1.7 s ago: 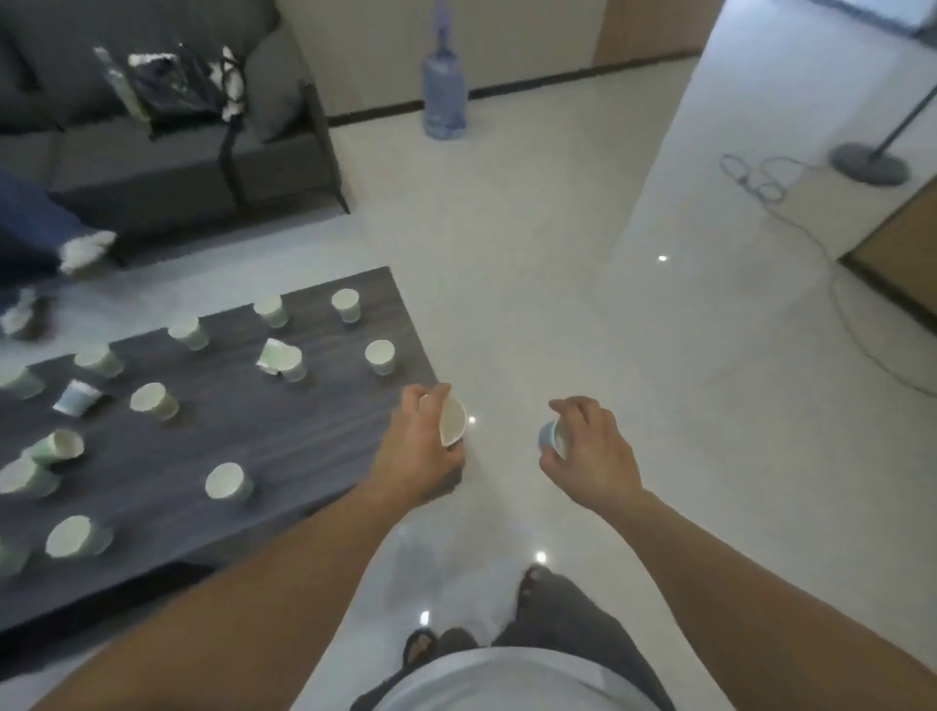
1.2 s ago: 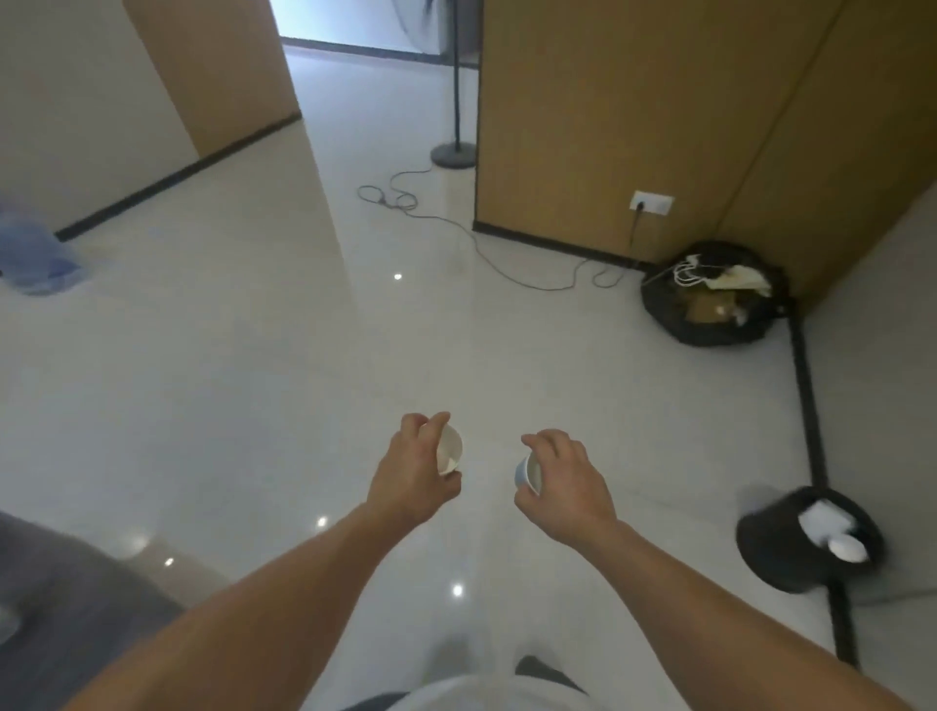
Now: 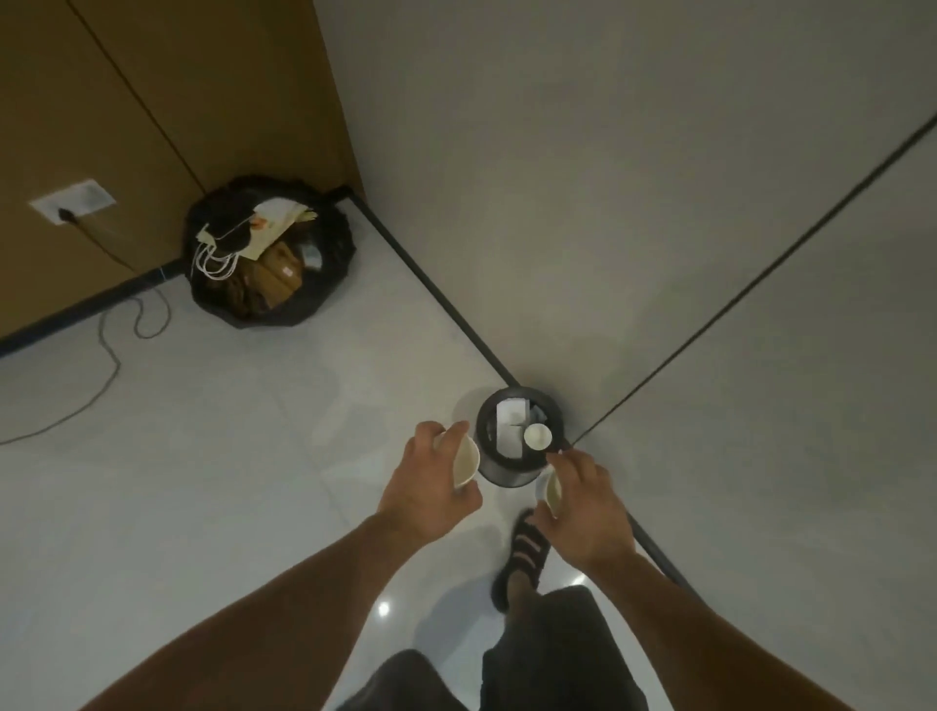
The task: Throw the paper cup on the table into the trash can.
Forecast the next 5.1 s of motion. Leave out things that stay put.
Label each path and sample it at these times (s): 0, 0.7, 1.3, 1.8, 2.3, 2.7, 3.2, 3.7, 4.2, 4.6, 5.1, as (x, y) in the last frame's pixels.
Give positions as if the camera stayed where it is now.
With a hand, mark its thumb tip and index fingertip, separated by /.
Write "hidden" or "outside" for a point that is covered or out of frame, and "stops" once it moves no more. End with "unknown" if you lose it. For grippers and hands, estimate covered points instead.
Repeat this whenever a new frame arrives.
white paper cup: (464, 460) (516, 430) (512, 447) (512, 447) (512, 447) hidden hidden hidden hidden hidden hidden
blue paper cup: (552, 491) (533, 432) (523, 433) (523, 433) (523, 433) (523, 433) hidden hidden hidden hidden hidden
left hand: (481, 484)/(462, 419) (527, 436)/(513, 411) (522, 447)/(511, 423) (527, 451)/(511, 423) (481, 426)/(457, 397) (390, 454)/(342, 424) outside unknown
right hand: (530, 498)/(552, 448) (527, 443)/(536, 422) (528, 445)/(535, 414) (525, 451)/(534, 413) (502, 425)/(517, 387) (463, 447)/(458, 391) (355, 706)/(289, 628) outside unknown

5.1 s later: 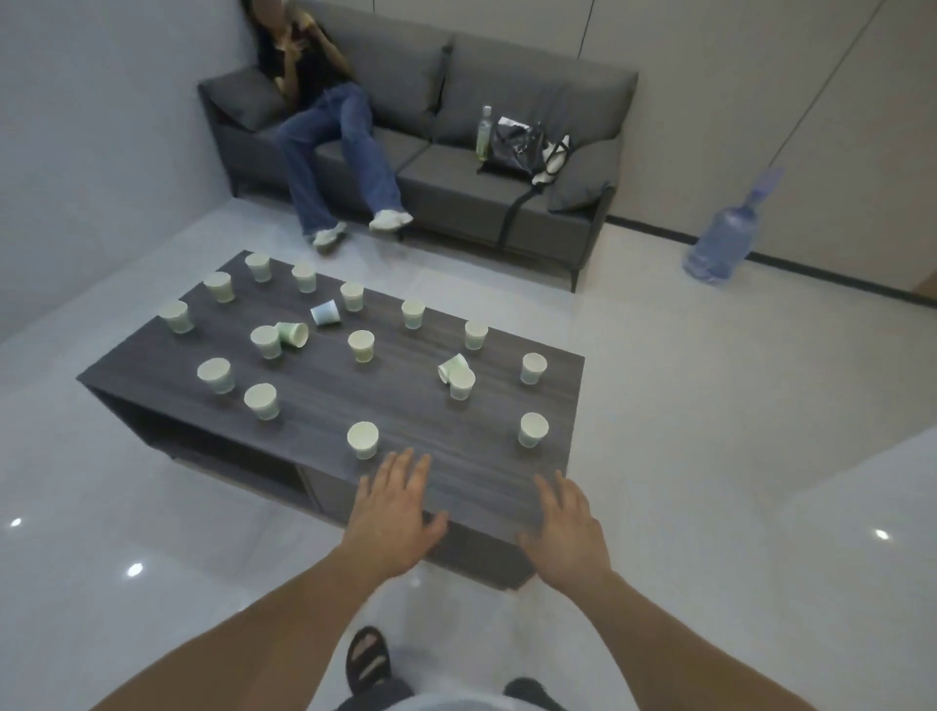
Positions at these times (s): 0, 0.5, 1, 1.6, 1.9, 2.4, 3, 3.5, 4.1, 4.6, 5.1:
white paper cup: (533, 430) (533, 430) (533, 430) (513, 398) (492, 391) (476, 377) (502, 425) outside hidden hidden hidden
blue paper cup: (533, 368) (533, 368) (533, 368) (533, 368) (533, 368) (513, 396) (548, 495) outside hidden hidden hidden
left hand: (445, 506)/(424, 449) (436, 421)/(430, 373) (500, 406)/(494, 377) (512, 405)/(510, 382) (496, 399)/(494, 361) (480, 385)/(469, 352) (499, 441)/(510, 398) outside unknown
right hand: (517, 523)/(541, 471) (509, 440)/(530, 408) (523, 428)/(534, 404) (511, 378)/(513, 372) (525, 375)/(529, 347) (510, 401)/(517, 382) (538, 502)/(556, 470) outside unknown

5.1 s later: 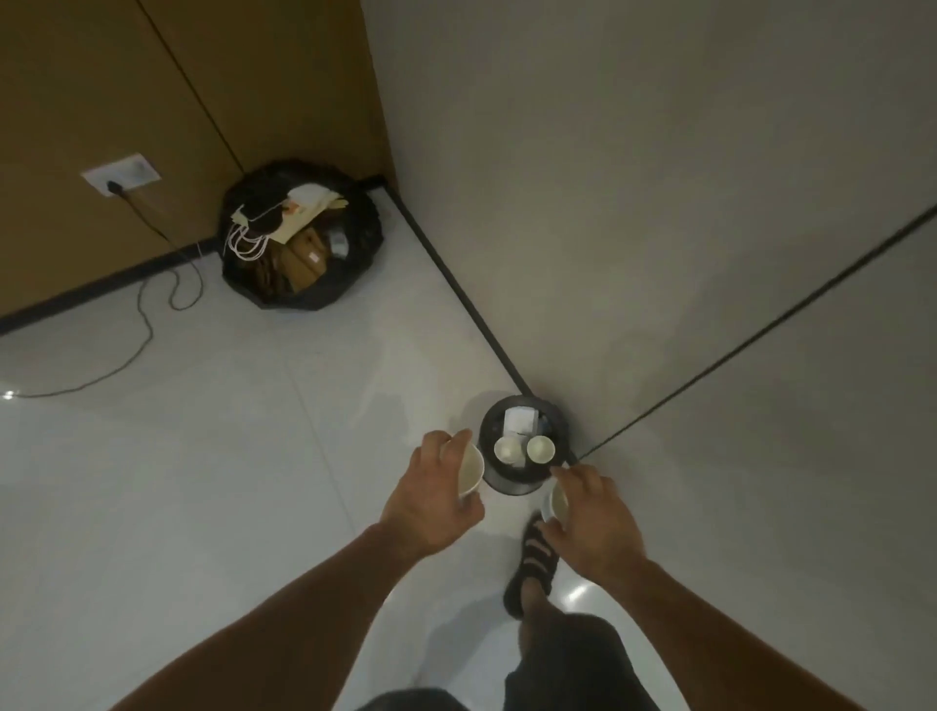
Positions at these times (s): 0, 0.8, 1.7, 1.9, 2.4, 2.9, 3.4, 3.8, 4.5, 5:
white paper cup: (468, 469) (520, 439) (507, 448) (507, 448) (507, 448) hidden hidden hidden hidden hidden
blue paper cup: (555, 501) (542, 443) (534, 450) (534, 450) (534, 450) hidden hidden hidden hidden hidden
left hand: (486, 495)/(467, 430) (527, 448)/(515, 419) (523, 456)/(507, 427) (512, 451)/(491, 418) (454, 439)/(413, 403) (376, 706)/outside outside unknown
right hand: (538, 514)/(555, 463) (534, 452)/(545, 428) (526, 461)/(535, 426) (527, 459)/(537, 420) (493, 432)/(493, 383) (436, 548)/(403, 479) outside unknown

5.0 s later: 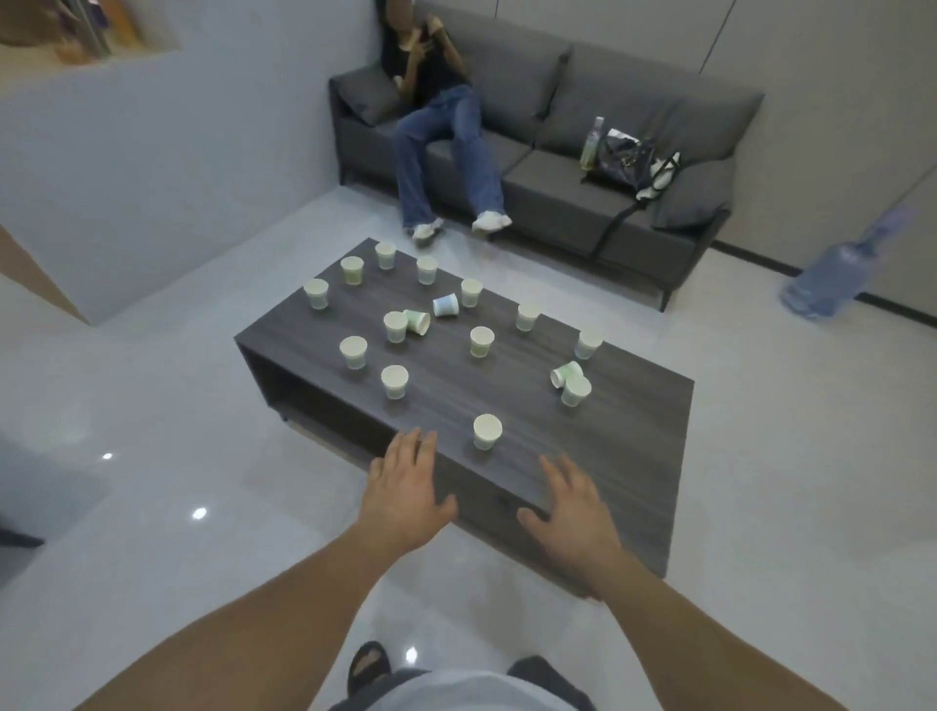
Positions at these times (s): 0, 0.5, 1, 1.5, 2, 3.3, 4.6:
white paper cup: (488, 431) (488, 431) (482, 431) (518, 395) (517, 386) (676, 496) hidden
white paper cup: (575, 391) (575, 391) (575, 391) (575, 391) (572, 391) (730, 658) hidden
left hand: (455, 492)/(428, 426) (449, 408)/(427, 363) (476, 419)/(470, 387) (518, 405)/(513, 384) (519, 399)/(514, 375) (658, 516)/(698, 484) unknown
right hand: (520, 508)/(545, 455) (488, 428)/(501, 395) (475, 438)/(476, 409) (515, 378)/(520, 382) (561, 394)/(586, 385) (709, 636)/(772, 658) unknown

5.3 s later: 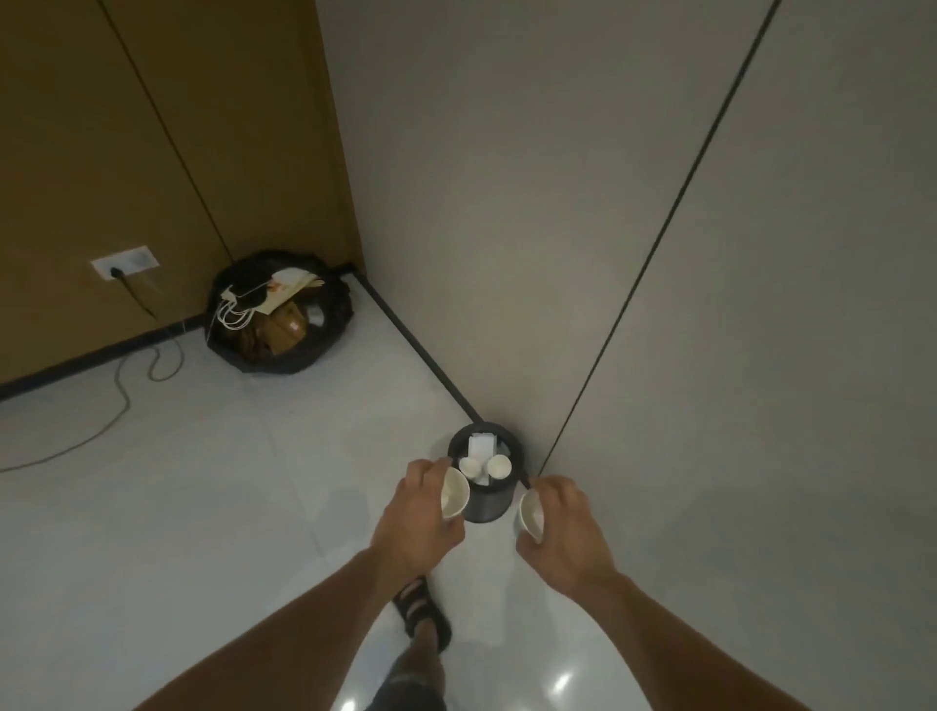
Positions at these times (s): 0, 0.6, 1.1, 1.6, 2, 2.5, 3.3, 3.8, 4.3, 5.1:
white paper cup: (454, 494) (470, 389) (482, 429) (473, 428) (473, 428) hidden hidden hidden hidden hidden
white paper cup: (530, 515) (502, 441) (497, 459) (497, 464) (497, 464) (497, 464) hidden hidden hidden hidden
left hand: (465, 518)/(448, 455) (480, 430)/(468, 407) (487, 466)/(478, 443) (485, 474)/(475, 456) (482, 462)/(468, 446) (445, 397)/(422, 378) (377, 480)/(306, 476) outside unknown
right hand: (520, 529)/(533, 475) (493, 453)/(506, 427) (490, 471)/(499, 447) (493, 477)/(498, 451) (491, 472)/(501, 445) (458, 408)/(471, 384) (402, 453)/(381, 400) outside unknown

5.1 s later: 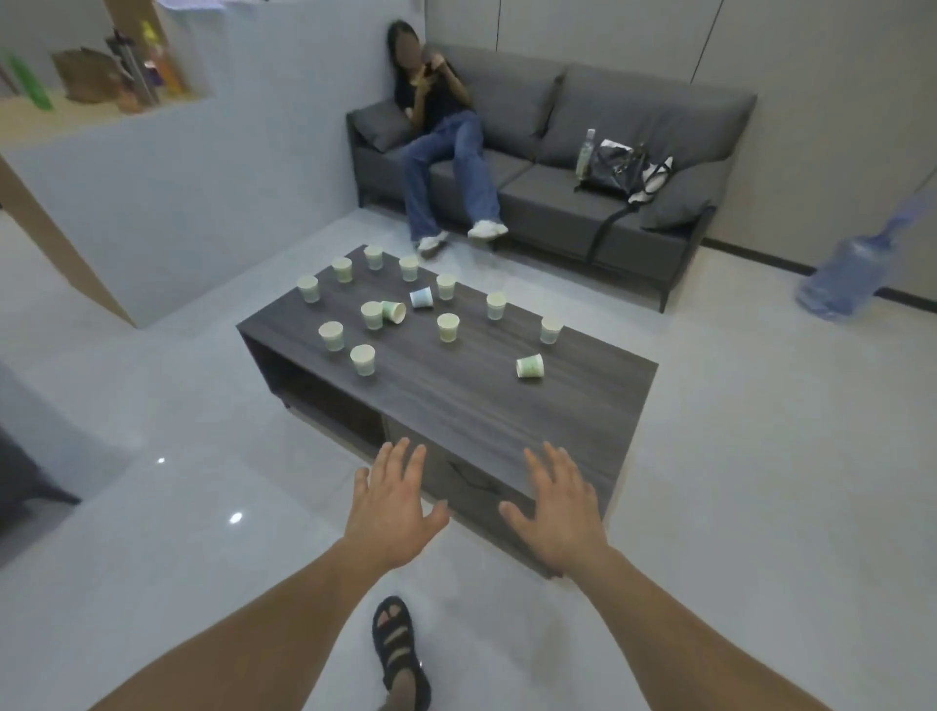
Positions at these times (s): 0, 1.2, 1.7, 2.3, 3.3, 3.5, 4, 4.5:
green patterned paper cup: (530, 367) (530, 367) (523, 366) (506, 339) (490, 302) (475, 301) (545, 381) outside
blue paper cup: (550, 331) (550, 331) (550, 331) (550, 331) (535, 311) (529, 321) (604, 464) outside
left hand: (444, 496)/(418, 440) (494, 321)/(485, 300) (508, 360)/(502, 342) (503, 344)/(500, 331) (494, 314)/(486, 294) (475, 318)/(475, 289) (538, 396)/(565, 366) outside
right hand: (502, 498)/(530, 444) (527, 351)/(537, 330) (527, 372)/(525, 357) (534, 326)/(536, 304) (525, 310)/(538, 293) (515, 318)/(533, 301) (581, 446)/(630, 437) outside

